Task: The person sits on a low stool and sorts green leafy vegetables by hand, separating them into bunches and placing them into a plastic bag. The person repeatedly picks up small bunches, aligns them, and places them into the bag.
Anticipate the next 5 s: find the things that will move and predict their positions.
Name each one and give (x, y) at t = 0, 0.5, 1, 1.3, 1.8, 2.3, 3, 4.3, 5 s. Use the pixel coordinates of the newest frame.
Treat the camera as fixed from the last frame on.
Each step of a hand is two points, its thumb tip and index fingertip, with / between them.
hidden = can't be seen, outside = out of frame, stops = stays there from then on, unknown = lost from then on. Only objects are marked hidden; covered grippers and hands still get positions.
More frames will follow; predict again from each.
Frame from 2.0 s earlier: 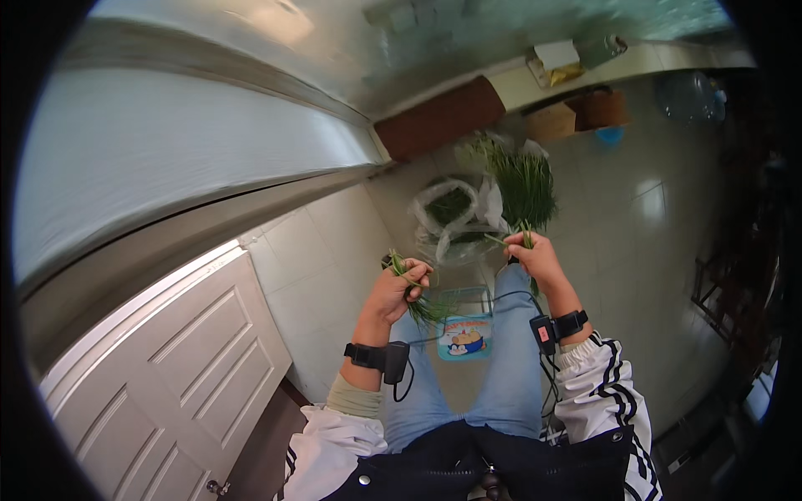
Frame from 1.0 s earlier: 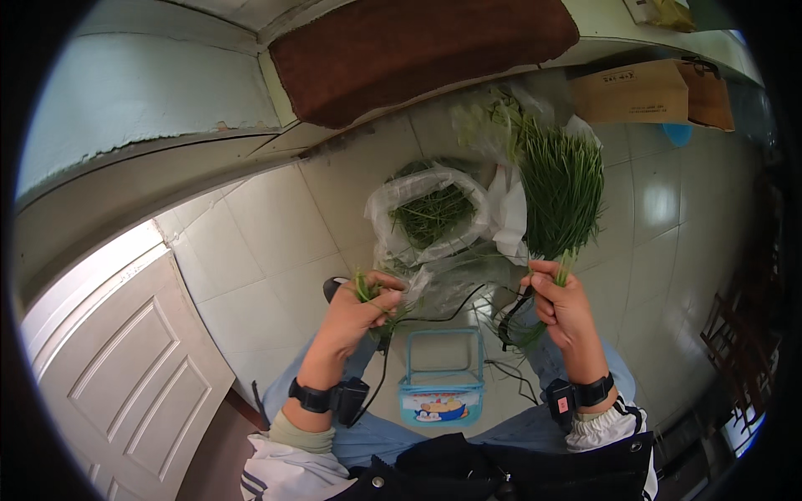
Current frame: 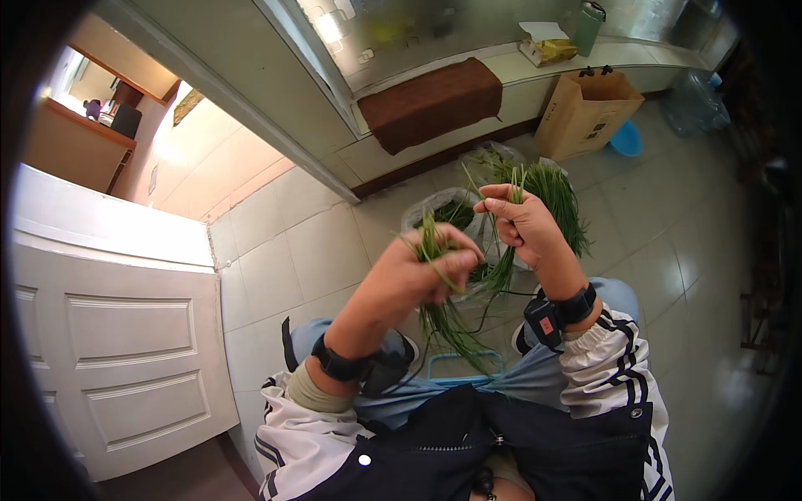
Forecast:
bunch of green chives: (436, 276) (418, 211) (412, 177) (383, 165) (393, 168) (401, 167) (384, 157) (411, 173) (406, 171)
bunch of green chives: (511, 228) (481, 208) (452, 178) (446, 175) (432, 170) (435, 165) (446, 160) stops
left hand: (466, 260)/(470, 260) (436, 188)/(436, 188) (426, 171)/(424, 174) (398, 154)/(398, 157) (400, 151)/(404, 159) (415, 155)/(414, 161) (399, 147)/(398, 148) (415, 153)/(419, 159) (422, 158)/(421, 159)
right hand: (492, 199)/(486, 192) (457, 198)/(455, 195) (432, 176)/(433, 178) (428, 170)/(429, 173) (416, 164)/(418, 168) (419, 160)/(422, 163) (431, 155)/(431, 159) (437, 149)/(440, 153) (431, 158)/(433, 162)

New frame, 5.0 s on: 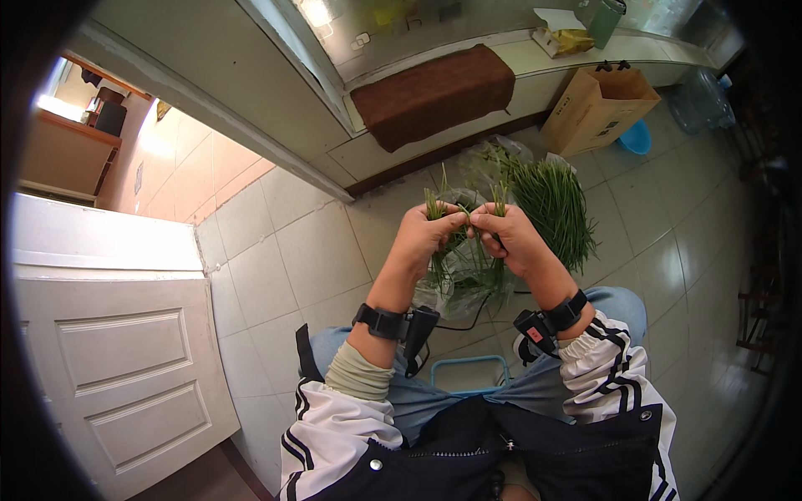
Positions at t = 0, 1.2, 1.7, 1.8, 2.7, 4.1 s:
bunch of green chives: (437, 230) (392, 216) (438, 223) (440, 223) (462, 234) (447, 235)
bunch of green chives: (499, 225) (498, 232) (492, 232) (492, 232) (516, 222) (509, 238)
left hand: (462, 213)/(458, 211) (420, 202)/(419, 204) (461, 215)/(456, 214) (463, 215)/(459, 214) (482, 242)/(476, 243) (471, 234)/(465, 233)
right hand: (476, 216)/(478, 220) (473, 222)/(471, 231) (470, 222)/(467, 231) (470, 221)/(466, 230) (495, 203)/(494, 207) (481, 229)/(484, 231)

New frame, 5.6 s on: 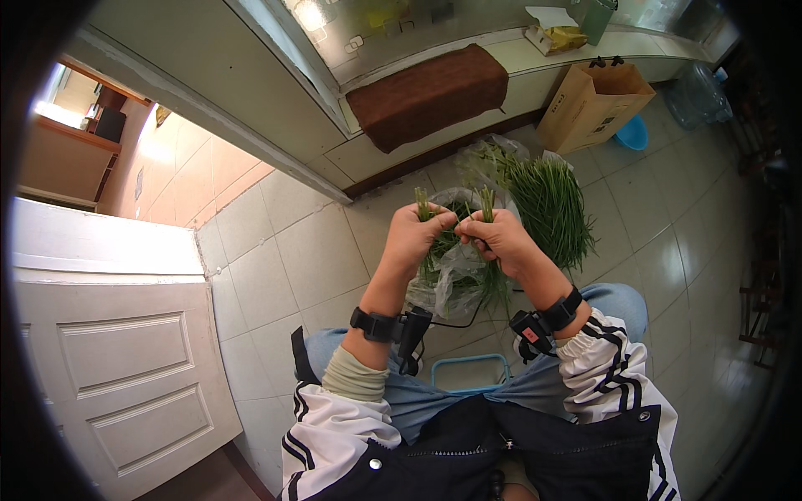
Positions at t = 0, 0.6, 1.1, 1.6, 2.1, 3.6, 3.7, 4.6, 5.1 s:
bunch of green chives: (426, 224) (410, 220) (432, 230) (438, 234) (428, 231) (431, 237) (432, 237) (454, 232) (422, 248)
bunch of green chives: (489, 230) (487, 230) (490, 222) (538, 203) (516, 227) (484, 229) (477, 227) (496, 222) (566, 195)
left hand: (449, 216)/(448, 217) (434, 208)/(432, 207) (457, 229)/(454, 212) (458, 233)/(456, 234) (451, 220)/(450, 218) (457, 226)/(451, 220) (460, 228)/(455, 224) (475, 238)/(476, 236) (433, 242)/(436, 251)
right hand: (463, 224)/(465, 231) (463, 223)/(462, 231) (472, 206)/(469, 210) (526, 171)/(525, 176) (494, 211)/(495, 218) (465, 220)/(467, 228) (461, 218)/(465, 226) (472, 211)/(472, 209) (572, 161)/(565, 160)

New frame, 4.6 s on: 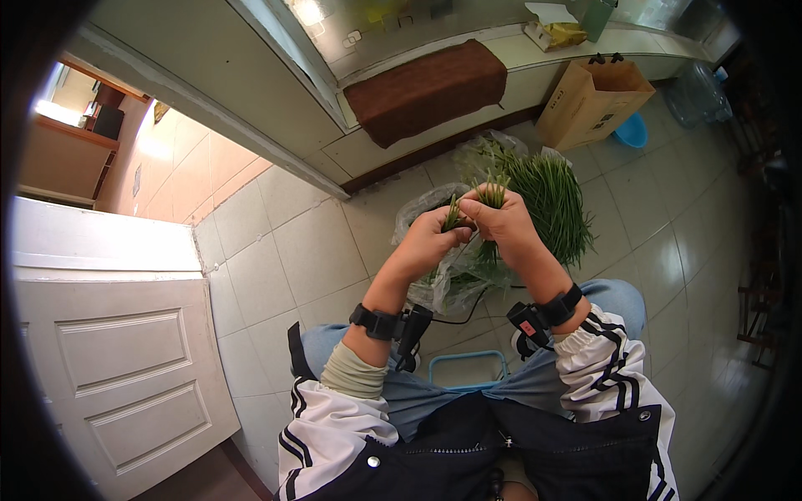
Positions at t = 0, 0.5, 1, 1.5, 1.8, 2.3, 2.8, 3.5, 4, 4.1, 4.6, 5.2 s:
bunch of green chives: (449, 225) (417, 241) (403, 213) (422, 209) (417, 209) (426, 211) (394, 202) (427, 209) (426, 209) (432, 212) (433, 213) (438, 229)
bunch of green chives: (491, 214) (563, 187) (519, 201) (470, 206) (474, 211) (480, 215) (485, 218) (481, 216) (492, 214) (488, 217) (503, 204) (562, 185)
left hand: (470, 232)/(471, 230) (427, 236)/(431, 245) (413, 206)/(418, 205) (443, 204)/(441, 203) (435, 199)/(434, 200) (447, 204)/(443, 207) (415, 191)/(412, 192) (449, 205)/(447, 207) (447, 202)/(443, 203) (454, 207)/(450, 206) (455, 211)/(450, 211) (451, 231)/(448, 232)
right hand: (466, 203)/(466, 201) (569, 153)/(561, 152) (503, 181)/(498, 184) (449, 194)/(447, 196) (446, 211)/(450, 207) (454, 213)/(456, 214) (460, 213)/(461, 216) (456, 209)/(457, 218) (470, 206)/(467, 216) (467, 209)/(464, 218) (488, 186)/(483, 193) (562, 151)/(550, 156)

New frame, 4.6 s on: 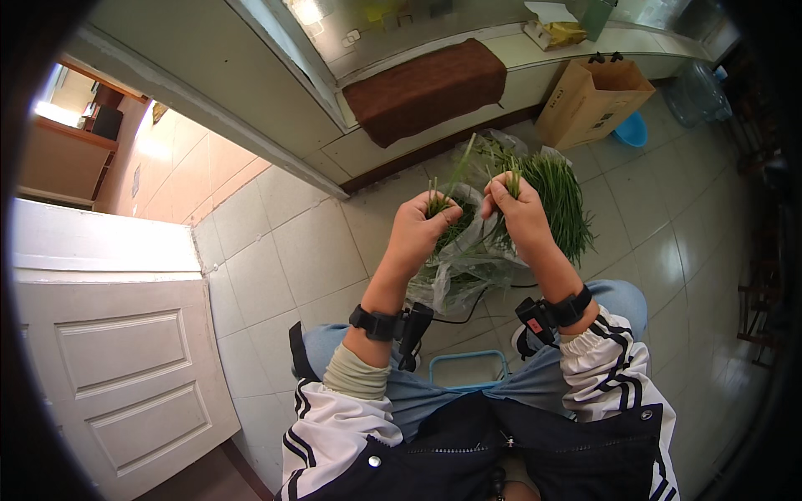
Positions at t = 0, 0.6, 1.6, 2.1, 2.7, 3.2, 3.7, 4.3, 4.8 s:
bunch of green chives: (436, 213) (440, 229) (432, 225) (434, 226) (418, 212) (434, 216) (415, 210) (451, 222) (419, 222)
bunch of green chives: (508, 203) (567, 185) (482, 224) (490, 227) (490, 228) (487, 226) (492, 224) (496, 218) (546, 196)
left hand: (458, 211)/(453, 211) (454, 231)/(450, 232) (453, 220)/(451, 223) (453, 221)/(449, 222) (443, 203)/(438, 201) (458, 211)/(454, 214) (439, 203)/(438, 203) (466, 227)/(465, 225) (426, 222)/(426, 227)
right hand: (492, 185)/(487, 192) (567, 150)/(555, 155) (456, 230)/(459, 217) (463, 227)/(469, 228) (465, 226)/(467, 231) (463, 220)/(464, 223) (470, 219)/(470, 223) (470, 210)/(470, 208) (544, 164)/(538, 167)

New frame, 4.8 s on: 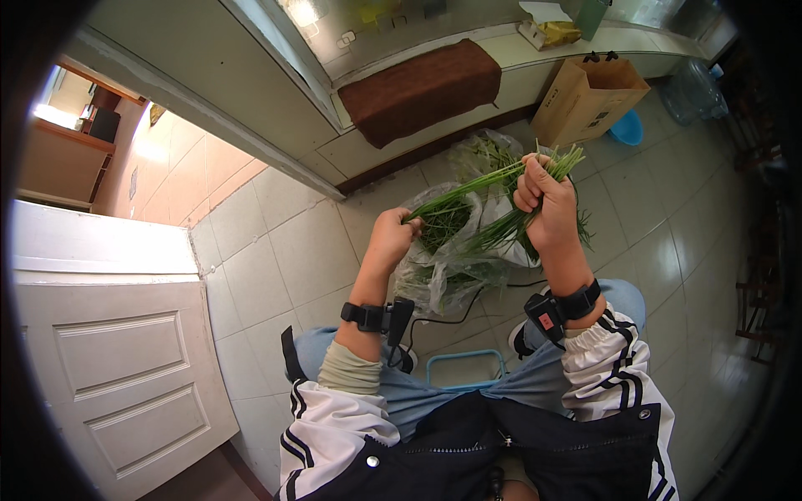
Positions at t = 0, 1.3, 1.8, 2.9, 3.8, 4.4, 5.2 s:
bunch of green chives: (411, 220) (421, 220) (414, 233) (424, 226) (431, 228) (415, 215) (432, 227)
bunch of green chives: (536, 192) (494, 200) (559, 193) (481, 217) (485, 216) (493, 218) (485, 219)
left hand: (418, 220)/(418, 225) (445, 211)/(445, 215) (421, 221)/(421, 228) (445, 209)/(445, 212) (454, 207)/(453, 210) (434, 200)/(432, 200) (454, 209)/(451, 212)
right hand: (534, 159)/(527, 163) (484, 179)/(478, 181) (568, 159)/(558, 156) (454, 219)/(457, 205) (455, 216)/(463, 209) (465, 218)/(469, 218) (457, 220)/(460, 217)

